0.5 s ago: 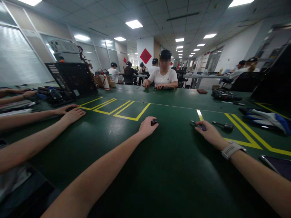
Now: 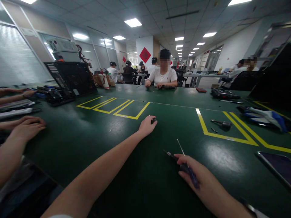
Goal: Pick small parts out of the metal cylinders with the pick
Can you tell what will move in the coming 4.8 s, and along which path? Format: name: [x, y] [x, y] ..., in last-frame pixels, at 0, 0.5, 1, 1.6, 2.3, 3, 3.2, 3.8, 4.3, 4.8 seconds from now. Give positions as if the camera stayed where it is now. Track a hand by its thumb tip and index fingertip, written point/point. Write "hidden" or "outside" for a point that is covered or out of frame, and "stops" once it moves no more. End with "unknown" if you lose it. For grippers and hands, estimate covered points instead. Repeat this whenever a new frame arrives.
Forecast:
purple-handled metal pick: [190, 168] [217, 157] [219, 165] [217, 171] [211, 169] [226, 196] [221, 202] [217, 208] stops
metal socket cylinder with shank: [178, 160] [185, 172] [177, 162] [180, 154] [182, 154] [183, 158] [182, 160] [181, 161] [181, 161] [183, 162]
left hand: [156, 122]/[156, 118] [192, 157]/[189, 148] [177, 172]/[183, 163] [180, 163]/[186, 151] [182, 162]/[186, 148] [185, 164]/[185, 151] [183, 165]/[183, 154] [184, 163]/[183, 154] [185, 163]/[183, 155] [185, 165]/[185, 156]
right hand: [183, 172]/[178, 165] [204, 154]/[196, 147] [206, 153]/[203, 170] [199, 160]/[200, 178] [195, 159]/[198, 177] [205, 185]/[200, 185] [203, 190]/[196, 190] [204, 196]/[197, 200] [205, 196]/[194, 196] [205, 197]/[193, 193]

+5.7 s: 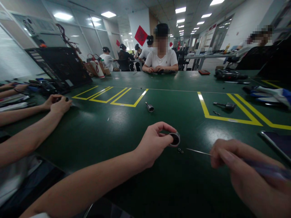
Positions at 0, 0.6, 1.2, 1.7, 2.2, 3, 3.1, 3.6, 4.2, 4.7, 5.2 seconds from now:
purple-handled metal pick: [215, 161] [214, 149] [248, 163] [224, 180] [210, 186] [203, 187] [192, 169] [201, 186] [218, 151] [211, 151] [231, 170]
metal socket cylinder with shank: [174, 139] [174, 139] [177, 139] [178, 142] [177, 143] [177, 143] [177, 143] [178, 144] [172, 137] stops
left hand: [177, 139]/[177, 133] [176, 139]/[177, 131] [179, 143]/[180, 131] [184, 146]/[183, 134] [182, 147]/[182, 136] [183, 146]/[182, 137] [182, 146]/[182, 137] [182, 148]/[182, 137] [174, 138]/[176, 130] stops

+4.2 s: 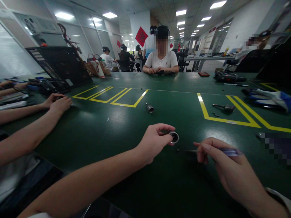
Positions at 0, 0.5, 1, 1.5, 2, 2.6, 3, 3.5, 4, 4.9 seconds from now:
purple-handled metal pick: [217, 152] [211, 152] [230, 172] [213, 174] [211, 182] [198, 154] [194, 143] [170, 111] [178, 115] [198, 157]
metal socket cylinder with shank: [150, 108] [150, 108] [150, 108] [150, 108] [150, 108] [150, 108] [150, 108] [147, 108] [151, 110] [168, 137]
metal socket cylinder with shank: [172, 137] [173, 137] [175, 137] [177, 142] [176, 144] [182, 142] [183, 140] [165, 111] [165, 109] [166, 108]
left hand: [174, 139]/[176, 131] [174, 139]/[177, 130] [175, 139]/[178, 130] [179, 142]/[181, 135] [178, 142]/[181, 138] [186, 153]/[185, 132] [167, 122]/[165, 109] [150, 112]/[150, 107] [155, 117]/[154, 109] [169, 140]/[170, 138]
right hand: [203, 144]/[202, 159] [196, 146]/[198, 160] [209, 161]/[202, 165] [197, 166]/[189, 163] [196, 172]/[186, 166] [188, 157]/[185, 148] [188, 145]/[185, 143] [167, 113]/[165, 111] [172, 115]/[170, 114] [183, 151]/[182, 156]

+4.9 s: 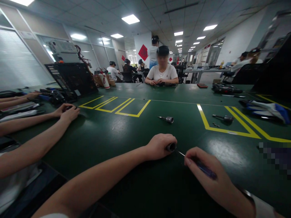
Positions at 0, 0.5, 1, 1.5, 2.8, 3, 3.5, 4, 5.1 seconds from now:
purple-handled metal pick: [201, 167] [193, 150] [188, 134] [196, 138] [192, 137] [192, 137] [192, 133] [196, 134] [196, 135]
metal socket cylinder with shank: [171, 147] [168, 140] [171, 128] [172, 130] [173, 131] [173, 130] [171, 132] [169, 129] [169, 130]
left hand: [173, 150]/[174, 148] [173, 142]/[172, 141] [175, 129]/[175, 129] [175, 132]/[175, 132] [181, 136]/[176, 133] [181, 136]/[176, 132] [172, 134]/[174, 134] [170, 132]/[172, 131] [175, 136]/[173, 132]
right hand: [186, 160]/[186, 166] [185, 147]/[183, 150] [188, 131]/[185, 134] [187, 135]/[184, 138] [193, 133]/[191, 135] [192, 134]/[189, 137] [180, 131]/[180, 137] [185, 132]/[184, 136] [186, 130]/[186, 137]

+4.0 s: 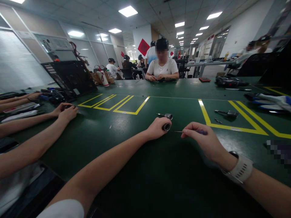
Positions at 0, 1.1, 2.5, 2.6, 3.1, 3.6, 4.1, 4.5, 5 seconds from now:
purple-handled metal pick: [196, 132] [195, 133] [183, 132] [184, 131] [183, 133] [184, 133] [192, 135] [185, 131] [182, 131]
left hand: [168, 130]/[170, 129] [173, 134]/[172, 130] [174, 132]/[171, 128] [174, 132]/[172, 128] [174, 133]/[172, 130] [172, 133]/[173, 131] [171, 133]/[172, 131] [172, 133]/[172, 130] [169, 130]/[172, 129]
right hand: [183, 130]/[183, 135] [185, 128]/[185, 135] [184, 126]/[182, 131] [185, 127]/[183, 131] [184, 127]/[181, 132] [182, 130]/[180, 136] [180, 131]/[179, 137] [185, 126]/[184, 129] [182, 125]/[181, 129]

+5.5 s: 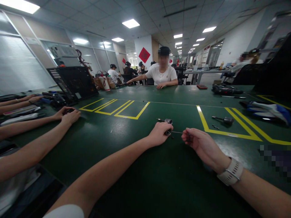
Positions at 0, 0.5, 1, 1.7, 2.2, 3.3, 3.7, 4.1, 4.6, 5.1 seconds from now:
purple-handled metal pick: [185, 134] [187, 136] [198, 134] [191, 129] [166, 145] [186, 138] [183, 139] [182, 138] [184, 133] [196, 126]
metal socket cylinder with shank: [168, 132] [168, 133] [170, 134] [164, 127] [152, 118] [164, 133] [164, 133] [164, 131] [162, 130] [165, 131]
left hand: [169, 134]/[171, 132] [172, 138]/[173, 134] [173, 139]/[175, 135] [168, 131]/[167, 126] [155, 119]/[153, 116] [169, 135]/[167, 134] [169, 135]/[167, 134] [169, 133]/[167, 133] [168, 132]/[166, 132] [170, 135]/[169, 132]
right hand: [186, 128]/[184, 132] [185, 131]/[186, 136] [191, 126]/[192, 133] [182, 123]/[182, 129] [169, 147]/[158, 147] [177, 135]/[176, 139] [175, 138]/[173, 138] [175, 135]/[172, 137] [176, 129]/[174, 133] [190, 122]/[188, 125]

